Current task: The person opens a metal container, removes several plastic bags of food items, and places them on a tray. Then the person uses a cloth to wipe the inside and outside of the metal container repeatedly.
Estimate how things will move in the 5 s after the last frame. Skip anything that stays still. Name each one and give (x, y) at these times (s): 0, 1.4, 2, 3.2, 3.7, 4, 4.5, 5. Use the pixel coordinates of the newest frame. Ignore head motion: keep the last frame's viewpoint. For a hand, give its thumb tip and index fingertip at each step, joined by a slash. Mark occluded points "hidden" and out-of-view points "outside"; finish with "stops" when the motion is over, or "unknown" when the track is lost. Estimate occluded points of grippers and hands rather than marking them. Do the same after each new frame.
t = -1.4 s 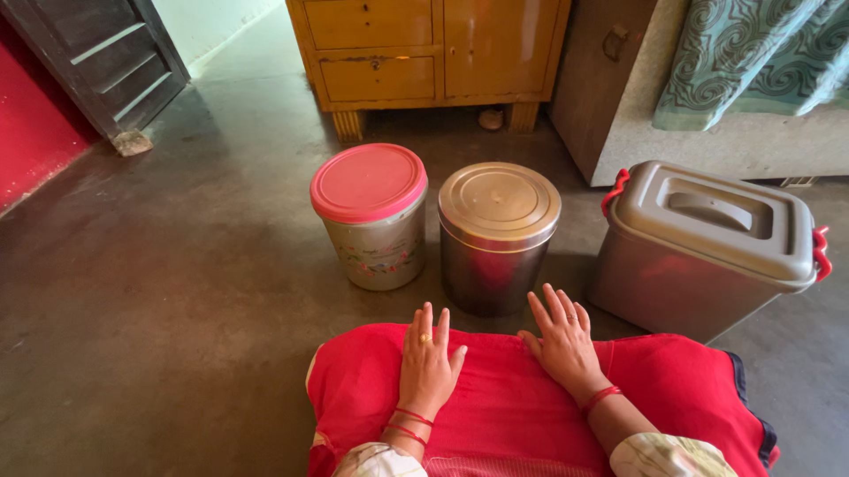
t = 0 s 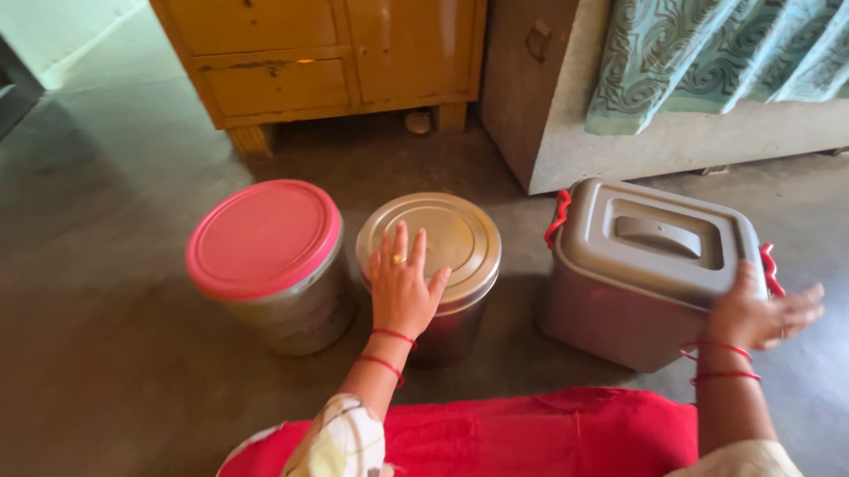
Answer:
round steel container: (440, 325) (440, 325) (442, 317) (457, 366) (458, 368) (451, 298) stops
round steel lid: (428, 248) (428, 248) (435, 244) (460, 286) (464, 293) (463, 292) (480, 271) (415, 321)
grey plastic bin with red latches: (653, 272) (576, 183) stops
left hand: (445, 271)/(419, 231) (445, 275)/(443, 258) (404, 259)/(358, 242) (379, 278)/(374, 266) (382, 300)/(376, 290) (384, 290)/(379, 280) (398, 274)/(385, 250) (315, 349)/(324, 318)
right hand: (739, 271)/(816, 283) (549, 235)/(580, 209) (480, 292)/(491, 259) (543, 277)/(526, 266) (558, 267)/(524, 263) (547, 268)/(526, 260) (587, 260)/(555, 242) (514, 294)/(497, 268)

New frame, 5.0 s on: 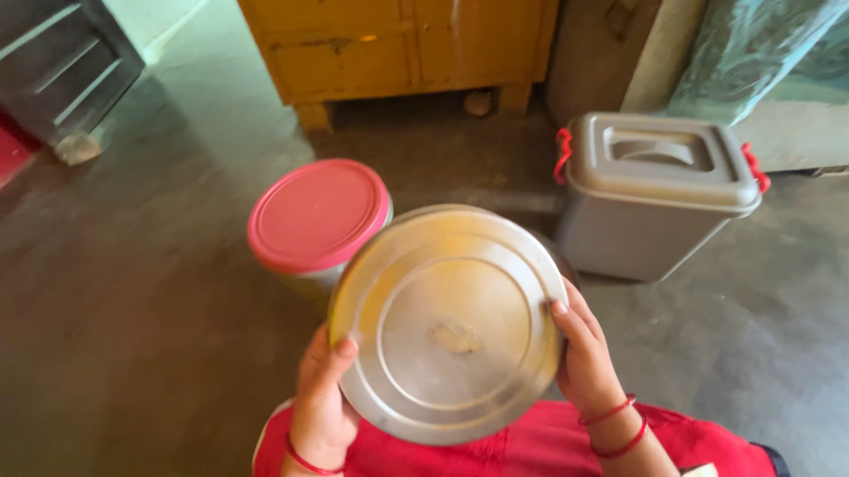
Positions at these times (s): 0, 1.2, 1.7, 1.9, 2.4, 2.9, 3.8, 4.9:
round steel container: (493, 301) (493, 301) (493, 301) (493, 301) (493, 301) (492, 298) (496, 310) (497, 327)
round steel lid: (448, 325) (673, 278) (674, 336) (674, 329) (662, 325) (672, 345) (659, 344) (659, 344)
knotted bag of yellow snacks: hidden (506, 300) (506, 300) (506, 300) (506, 300) (506, 300) (506, 300) (496, 280)
left hand: (347, 342)/(361, 311) (557, 330)/(539, 261) (530, 343)/(508, 306) (530, 343)/(509, 310) (528, 342)/(506, 314) (530, 346)/(499, 363) (463, 295)/(468, 297) (464, 265)/(430, 232)
right hand: (560, 306)/(544, 275) (675, 388)/(689, 380) (654, 383)/(664, 382) (656, 375)/(665, 375) (656, 375)/(661, 370) (677, 418)/(677, 413) (505, 298)/(500, 286) (537, 251)/(534, 240)

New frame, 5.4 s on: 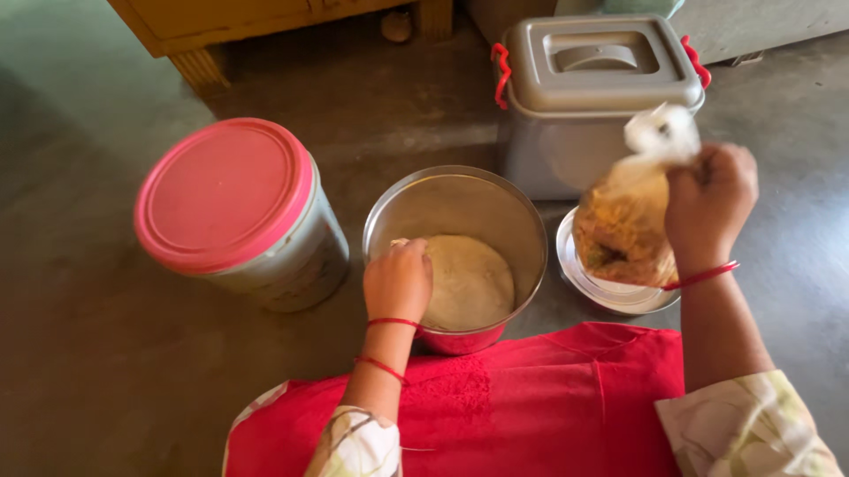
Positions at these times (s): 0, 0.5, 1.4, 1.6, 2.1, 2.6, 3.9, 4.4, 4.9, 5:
knotted bag of yellow snacks: (631, 219) (622, 245) stops
left hand: (427, 254)/(423, 252) (430, 262)/(415, 249) (420, 258)/(424, 239) (395, 238)/(394, 221) (390, 237)/(392, 226) (401, 240)/(389, 228) (416, 235)/(398, 215) (466, 204)/(460, 202) (444, 278)/(439, 267) (443, 275)/(439, 266)
right hand: (685, 170)/(692, 168) (656, 219)/(662, 220) (554, 196)/(556, 180) (447, 222)/(448, 208) (441, 269)/(446, 263) (435, 271)/(440, 269) (502, 251)/(495, 234) (513, 237)/(517, 206) stops

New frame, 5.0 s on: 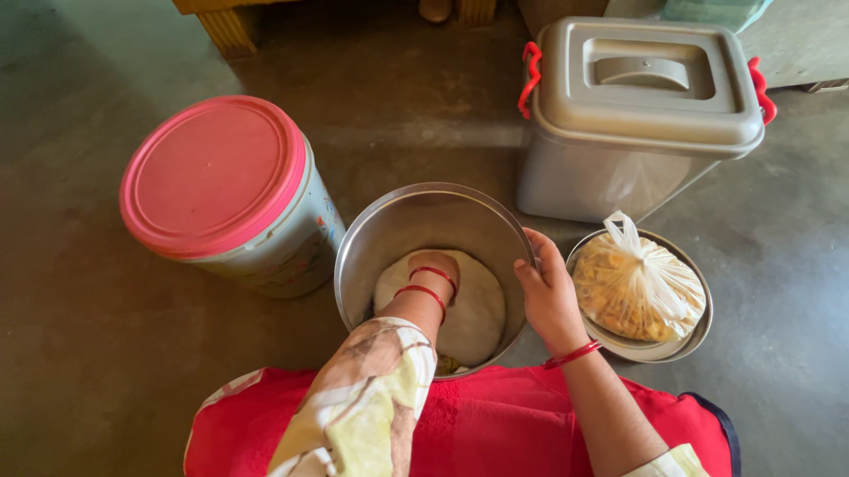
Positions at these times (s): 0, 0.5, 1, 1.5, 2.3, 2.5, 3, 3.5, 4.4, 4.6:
round steel container: (435, 280) (439, 278) (426, 350) (426, 350) (420, 290) (423, 286) (421, 281) (420, 278) (401, 305) (398, 351)
round steel lid: (638, 298) (638, 298) (638, 298) (638, 298) (638, 298) (638, 298) (627, 299) (707, 343) (770, 471) (770, 471)
knotted bag of yellow snacks: (637, 286) (637, 286) (637, 286) (637, 286) (637, 286) (637, 286) (637, 286) (710, 337) (781, 450) (781, 450)
white bag of flour: (459, 305) (449, 306) (413, 335) hidden (825, 432) (814, 446) outside stops
left hand: (443, 286)/(440, 276) (450, 255)/(443, 253) (447, 207)/(428, 226) outside/(759, 370) (481, 334)/(456, 294) (482, 331)/(458, 290) (477, 324)/(460, 293) (472, 319)/(455, 289) (388, 336)/(407, 319) (382, 393)/(395, 380)
right hand: (519, 262)/(522, 233) (523, 265)/(533, 229) (445, 301)/(505, 204) (704, 280)/(660, 222) outside outside (622, 372)/(635, 361) (691, 404)/(697, 405) (500, 277)/(534, 230) (498, 313)/(497, 268)

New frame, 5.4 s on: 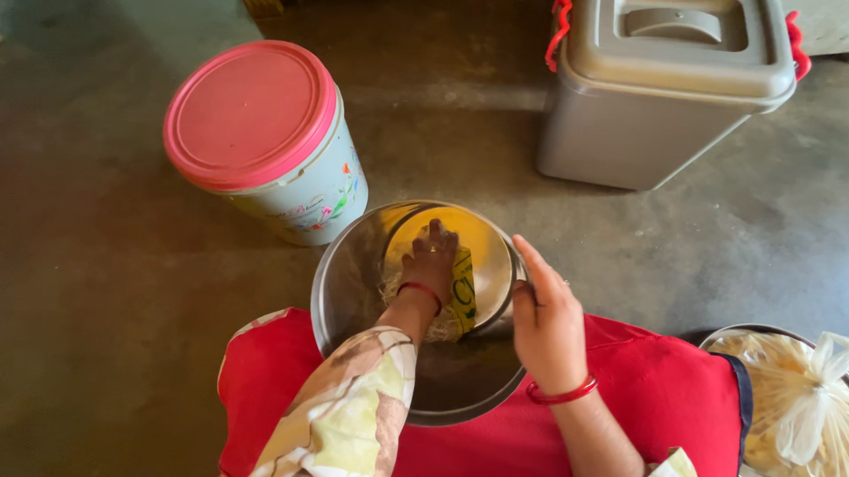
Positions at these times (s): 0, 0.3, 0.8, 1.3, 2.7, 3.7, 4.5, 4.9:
round steel container: (424, 311) (422, 317) (483, 247) (484, 275) (473, 228) (487, 246) stops
clear and yellow noodle packet: (444, 289) (443, 298) (470, 227) (486, 236) outside outside stops
left hand: (442, 277)/(453, 232) (434, 285)/(437, 265) (451, 224)/(450, 208) (453, 224)/(463, 208) (469, 267)/(470, 258) (456, 310)/(450, 266) (435, 412)/(420, 360) (425, 401)/(412, 365)
right hand: (526, 286)/(522, 239) (515, 288)/(514, 244) (574, 254)/(572, 214) (520, 255)/(570, 197) outside (484, 334)/(490, 277) outside/(678, 449) outside

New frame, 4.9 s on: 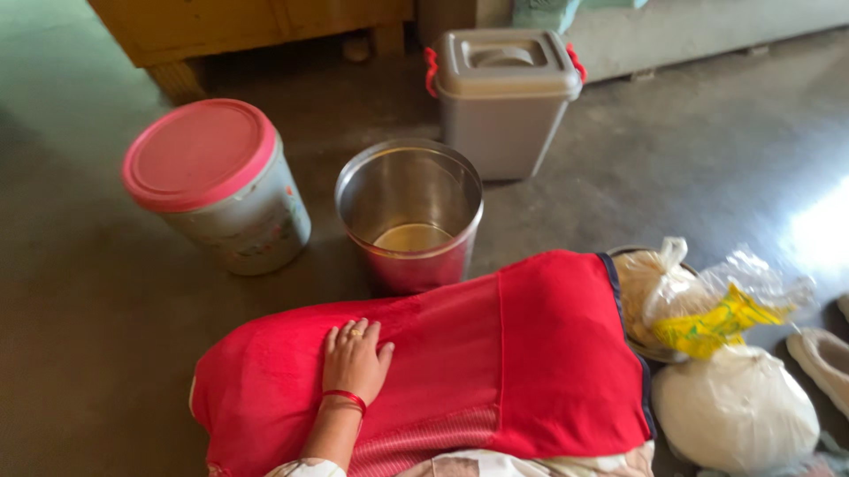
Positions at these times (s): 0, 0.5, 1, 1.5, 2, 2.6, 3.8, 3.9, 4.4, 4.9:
pale blue-green cloth: (774, 463) (707, 370) (630, 264) (423, 378) (418, 375) (394, 377) (362, 375) (362, 375) (368, 377) (374, 369)
left hand: (390, 345)/(374, 322) (388, 339)/(372, 318) (374, 326)/(356, 299) (330, 317)/(334, 307) (327, 332)/(337, 318) (305, 344)/(316, 327) (328, 372)/(343, 385) (291, 388)/(305, 393) outside (145, 463)/(60, 469)
right hand: (644, 269)/(667, 253) (547, 134)/(529, 131) (662, 250)/(572, 256) (458, 335)/(459, 335) (438, 335)/(436, 287) (384, 327)/(376, 297) (390, 357)/(388, 348) (381, 367)/(379, 350) (406, 362)/(403, 340) (400, 382)/(395, 355)

